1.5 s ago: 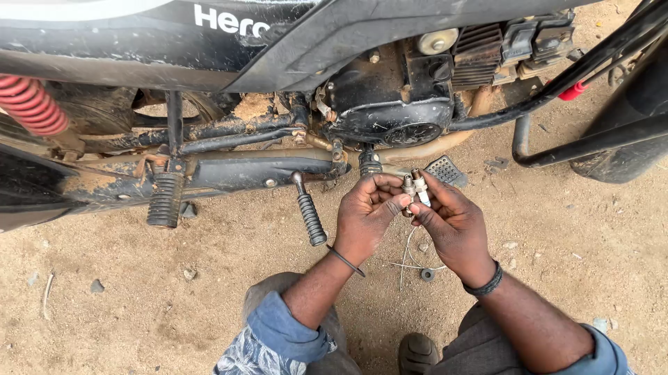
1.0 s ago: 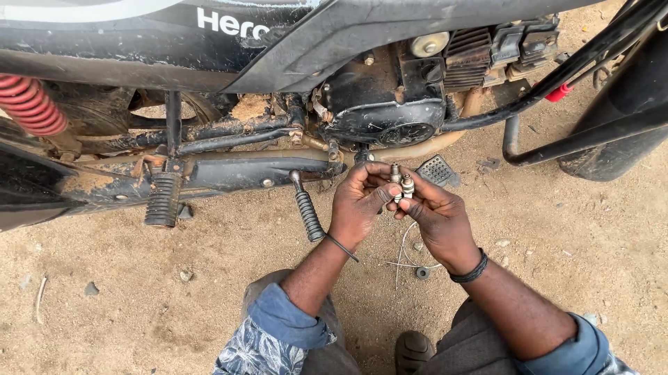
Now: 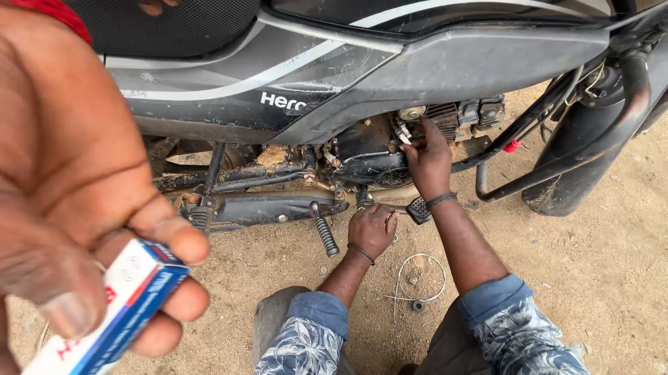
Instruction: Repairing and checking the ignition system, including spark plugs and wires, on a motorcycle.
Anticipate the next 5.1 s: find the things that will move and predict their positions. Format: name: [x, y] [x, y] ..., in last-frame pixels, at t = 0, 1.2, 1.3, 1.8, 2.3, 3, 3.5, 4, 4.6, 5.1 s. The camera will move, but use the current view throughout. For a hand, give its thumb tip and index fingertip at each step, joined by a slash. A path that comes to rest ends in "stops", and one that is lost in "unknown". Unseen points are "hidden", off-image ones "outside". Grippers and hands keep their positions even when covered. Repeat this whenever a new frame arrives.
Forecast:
used spark plug: [402, 136] [383, 123] stops
used spark plug: [406, 129] [387, 113] stops
blue and white spark plug box: [117, 310] [402, 218] [398, 226] [403, 215] [399, 214] [423, 206] [360, 298] stops
new spark plug: hidden hidden hidden hidden hidden [383, 218] [390, 212] [397, 221] [386, 224] [421, 201]
small cardboard thread sleeve: hidden hidden hidden hidden hidden hidden [400, 205] [403, 211] [374, 213] [380, 213]
left hand: [396, 215]/[387, 210] [383, 214]/[381, 192] [391, 223]/[393, 200] [384, 209]/[381, 201] [372, 200]/[374, 198] [369, 205]/[386, 211] [383, 217]/[391, 207] [400, 233]/[387, 203] [379, 219]/[376, 211] [392, 220]/[380, 207]
right hand: [404, 145]/[424, 117] [388, 226]/[388, 220] [384, 231]/[384, 222] [394, 228]/[393, 214] [401, 221]/[394, 210] [422, 206]/[429, 185] [403, 229]/[402, 205] [404, 222]/[402, 213] [394, 231]/[387, 225] [435, 205]/[421, 206]

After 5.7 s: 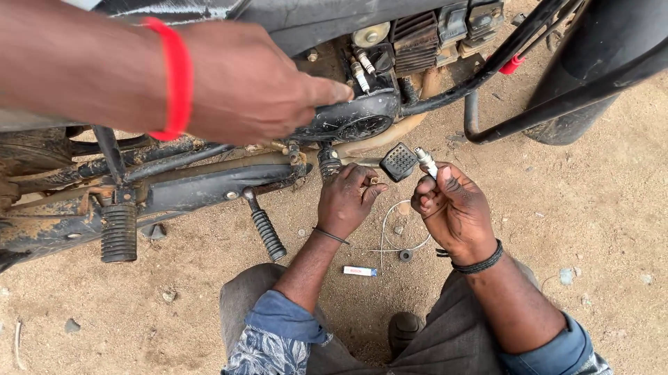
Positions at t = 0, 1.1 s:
new spark plug: [427, 162] [415, 146]
right hand: [450, 172]/[434, 176] [421, 146]/[420, 139]

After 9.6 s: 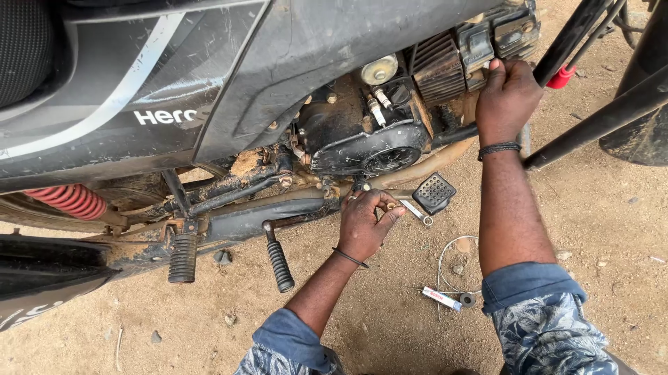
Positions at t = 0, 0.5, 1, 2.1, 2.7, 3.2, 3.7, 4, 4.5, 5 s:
new spark plug: [487, 65] [491, 65] [494, 67] [489, 67] [478, 67] [470, 67] [460, 70] stops

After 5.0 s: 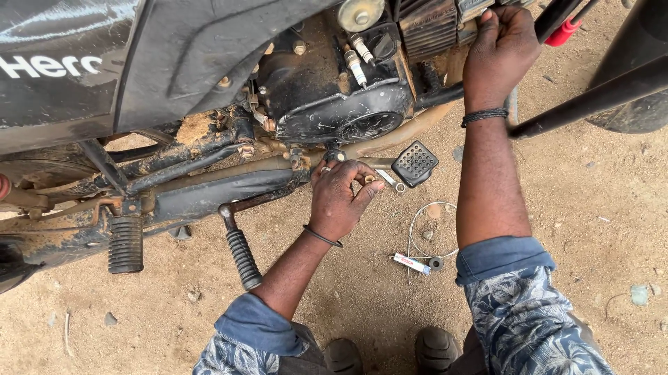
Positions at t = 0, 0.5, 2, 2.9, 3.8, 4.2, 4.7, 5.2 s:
new spark plug: [492, 12] [491, 14] hidden [547, 87] stops
small cardboard thread sleeve: [368, 179] [368, 177] [362, 167] hidden hidden hidden hidden hidden
silver ring spanner: [383, 175] [383, 175] hidden [440, 186] [432, 139] [407, 145] [411, 146] [400, 144]
left hand: [384, 187]/[370, 177] [383, 186]/[370, 176] [376, 172]/[363, 163] [403, 131]/[394, 124] [381, 181]/[387, 181] [378, 179]/[381, 178] [372, 178]/[380, 180] [372, 176]/[376, 171]
right hand: [492, 9]/[493, 16] [486, 11]/[488, 12] [381, 168]/[387, 162] [442, 187]/[435, 175] [444, 114]/[429, 128] [433, 121]/[415, 128] [431, 112]/[413, 130] [421, 120]/[395, 145]

